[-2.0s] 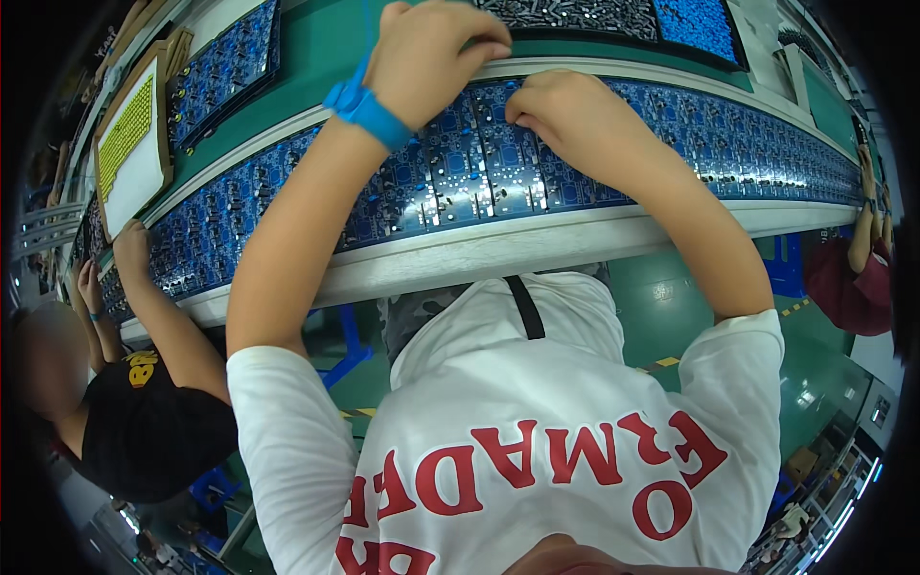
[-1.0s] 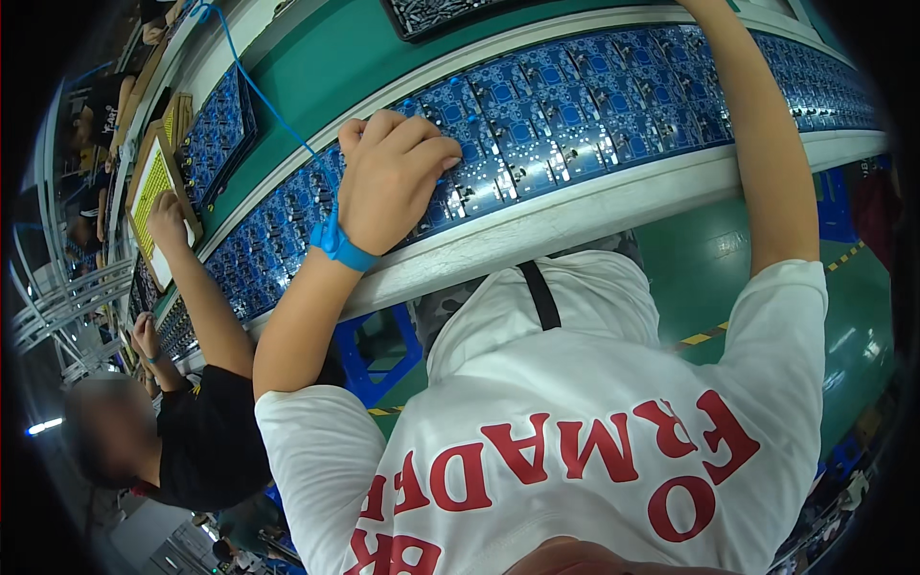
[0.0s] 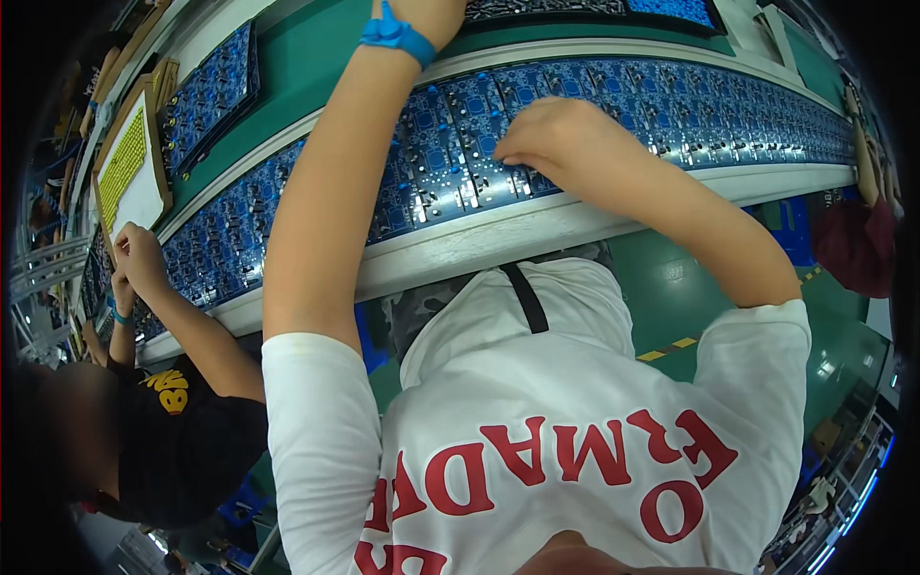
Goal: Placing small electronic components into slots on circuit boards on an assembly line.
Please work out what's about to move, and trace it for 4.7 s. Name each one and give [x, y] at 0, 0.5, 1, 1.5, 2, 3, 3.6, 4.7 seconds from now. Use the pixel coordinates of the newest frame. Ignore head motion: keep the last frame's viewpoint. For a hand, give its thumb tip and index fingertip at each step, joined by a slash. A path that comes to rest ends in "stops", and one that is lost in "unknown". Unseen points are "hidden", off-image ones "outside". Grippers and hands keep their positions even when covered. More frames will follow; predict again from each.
small blue component: hidden hidden hidden hidden hidden hidden outside [522, 62]
left hand: outside [442, 57]/[439, 53] [426, 158]/[439, 143] [458, 190]/[473, 181] [467, 198]/[480, 191] outside outside [499, 71]/[506, 61]
right hand: [520, 161]/[505, 152] [530, 152]/[511, 145] [522, 161]/[507, 150] outside outside outside [667, 2]/outside [537, 57]/[531, 52]

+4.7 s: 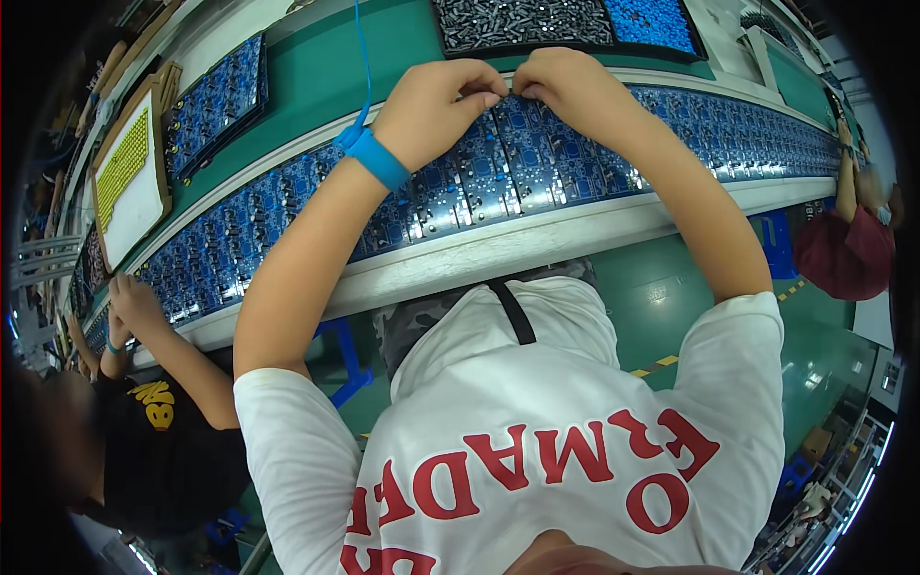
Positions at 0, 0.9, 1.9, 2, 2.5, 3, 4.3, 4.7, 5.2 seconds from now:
small black capacitor: [503, 98] [494, 118] hidden hidden hidden hidden hidden hidden hidden
left hand: [494, 99]/[500, 89] [485, 122]/[503, 99] [479, 125]/[513, 127] [481, 122]/[512, 122] [459, 24]/[459, 17] [458, 27]/[449, 26] [481, 174]/[506, 163] [486, 168]/[505, 158] [474, 70]/[485, 59]
right hand: [528, 87]/[522, 82] [545, 56]/[536, 57] outside/[615, 7] outside/[619, 8] [542, 127]/[534, 122] [537, 130]/[530, 124] [623, 14]/[621, 13] [640, 10]/[638, 10] [615, 57]/[602, 46]

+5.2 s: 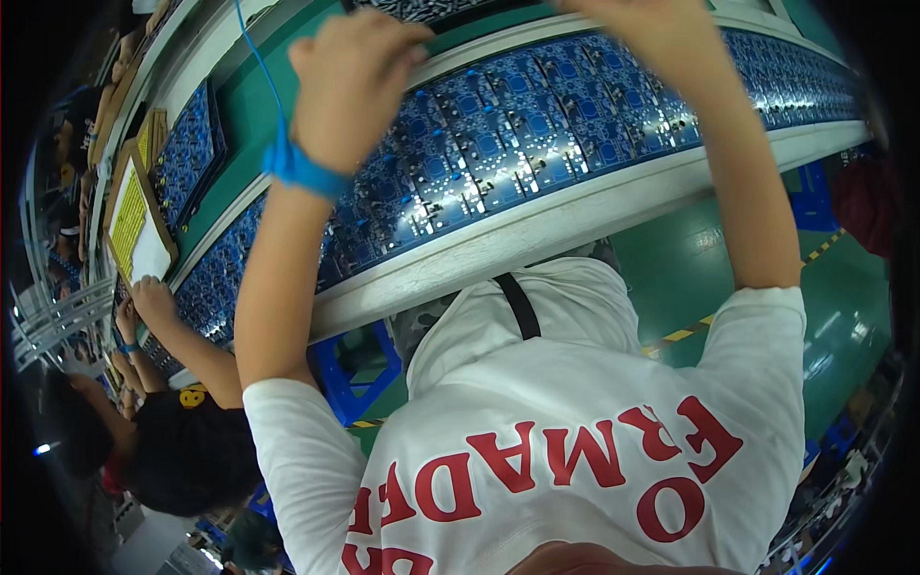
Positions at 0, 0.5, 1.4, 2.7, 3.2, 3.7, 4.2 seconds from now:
left hand: [411, 55]/[422, 39] outside [425, 141]/[436, 128] [470, 209]/[489, 196] [484, 191]/[502, 174] outside [419, 25]/[415, 16]
right hand: outside [533, 148]/[518, 142] [528, 150]/[520, 142] outside outside [535, 50]/[528, 45] [530, 49]/[523, 46]

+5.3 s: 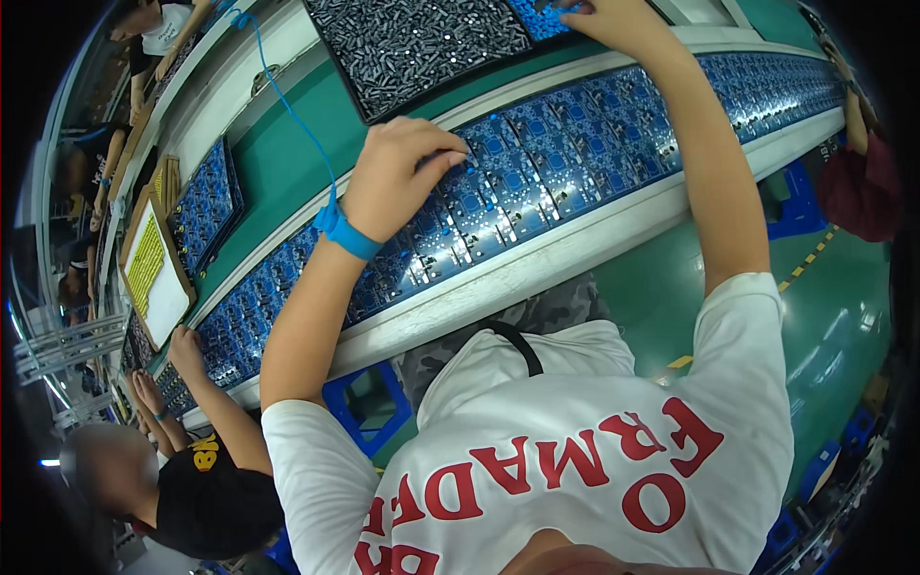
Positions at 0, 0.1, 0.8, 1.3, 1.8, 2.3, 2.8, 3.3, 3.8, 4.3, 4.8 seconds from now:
small black capacitor: hidden hidden hidden hidden hidden [461, 153] [471, 176] hidden hidden hidden hidden
left hand: [456, 157]/[459, 146] [464, 159]/[468, 151] [463, 149]/[474, 146] [459, 125]/[468, 120] [404, 43]/[402, 35] [449, 155]/[456, 145] [460, 180]/[470, 169] [483, 194]/[495, 187] [486, 199]/[501, 190] [384, 59]/[383, 51] [403, 60]/[399, 59]
right hand: [569, 6]/[575, 7] [561, 12]/[568, 14] outside outside [519, 146]/[514, 140] [517, 148]/[512, 143] [556, 25]/[557, 24] [550, 11]/[556, 11] outside outside [543, 182]/[533, 176]

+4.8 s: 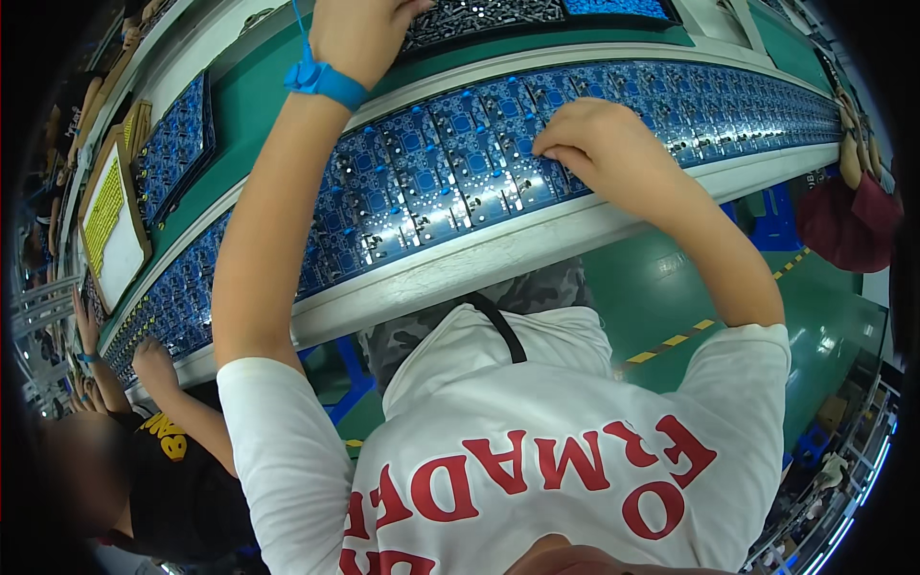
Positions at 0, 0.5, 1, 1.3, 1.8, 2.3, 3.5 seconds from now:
small black capacitor: hidden [494, 143] [492, 161] [498, 168] hidden hidden hidden
left hand: [425, 7]/[419, 6] [482, 142]/[491, 131] [478, 160]/[487, 149] [485, 169]/[495, 159] [501, 203]/[517, 196] [495, 203]/[518, 194] [493, 220]/[508, 206]
right hand: [555, 154]/[544, 147] [555, 156]/[547, 151] [561, 166]/[551, 158] [556, 148]/[536, 138] outside outside outside

